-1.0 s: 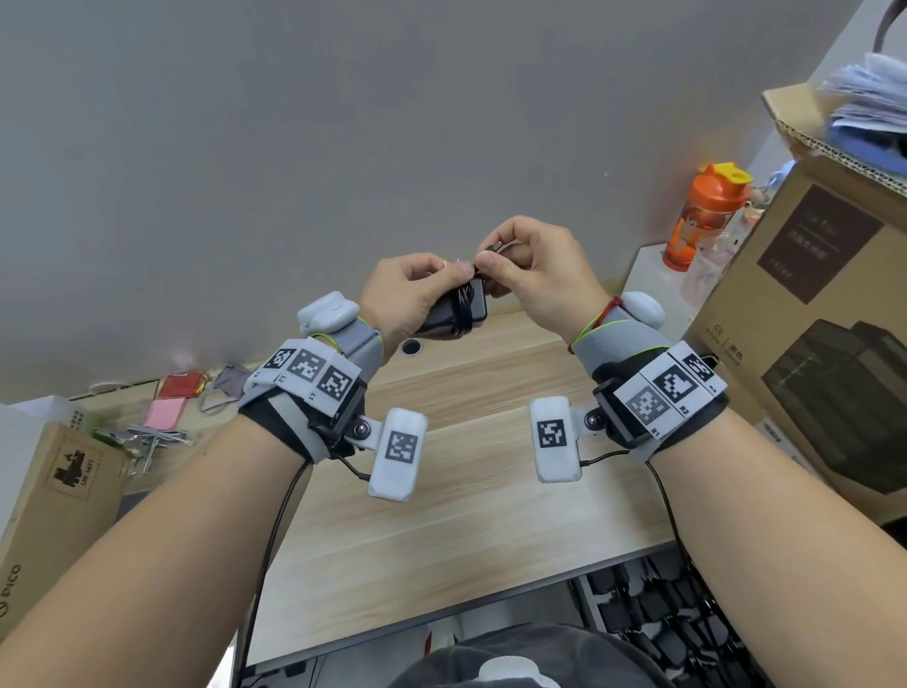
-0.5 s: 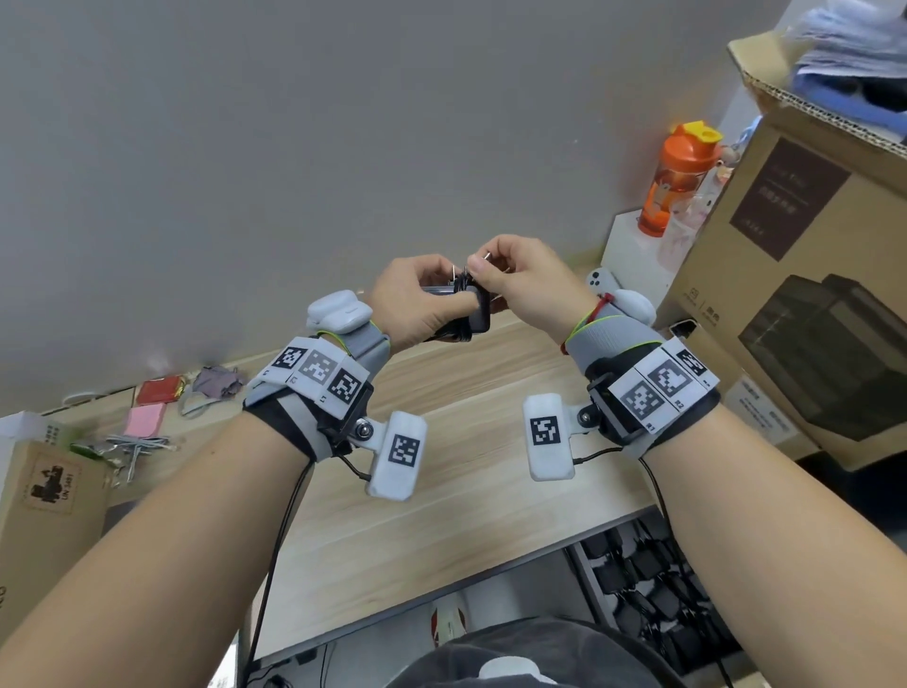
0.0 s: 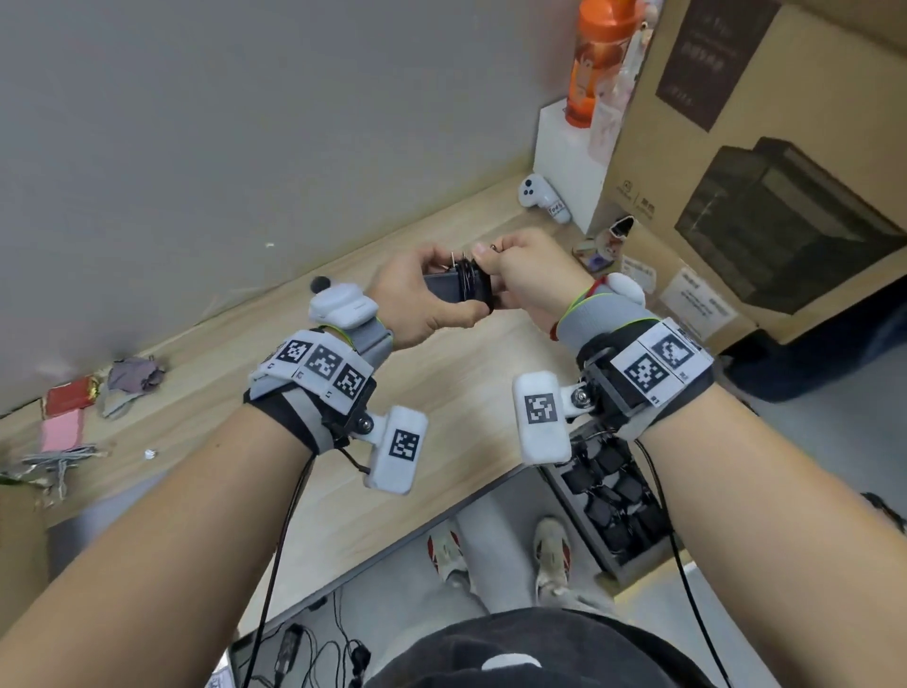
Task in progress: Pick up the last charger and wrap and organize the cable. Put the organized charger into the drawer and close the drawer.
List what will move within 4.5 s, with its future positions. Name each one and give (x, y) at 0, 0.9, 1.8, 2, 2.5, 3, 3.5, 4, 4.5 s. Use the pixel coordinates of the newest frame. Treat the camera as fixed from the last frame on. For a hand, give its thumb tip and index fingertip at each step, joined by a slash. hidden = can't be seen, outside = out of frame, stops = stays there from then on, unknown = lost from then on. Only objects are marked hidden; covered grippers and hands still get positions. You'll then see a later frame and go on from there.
black charger with wrapped cable: (461, 285) (663, 437) (614, 416) (614, 415) (612, 412) (618, 422) (609, 423) hidden hidden
dark drawer with wooden front: (612, 496) (612, 496) (612, 496) (612, 496) (612, 496) (612, 496) (639, 465) (625, 440) (601, 417)
left hand: (492, 314)/(461, 276) (681, 469)/(641, 418) (588, 487)/(590, 477) (587, 483)/(590, 474) (591, 478)/(594, 470) (596, 482)/(599, 476) (647, 504)/(643, 505) (654, 512)/(632, 523) (583, 479)/(556, 438)
right hand: (472, 249)/(478, 262) (658, 436)/(658, 428) (600, 416)/(611, 403) (601, 411)/(614, 403) (601, 411)/(613, 401) (611, 425)/(618, 416) (689, 514)/(741, 516) (652, 467)/(673, 467) (603, 425)/(611, 401)

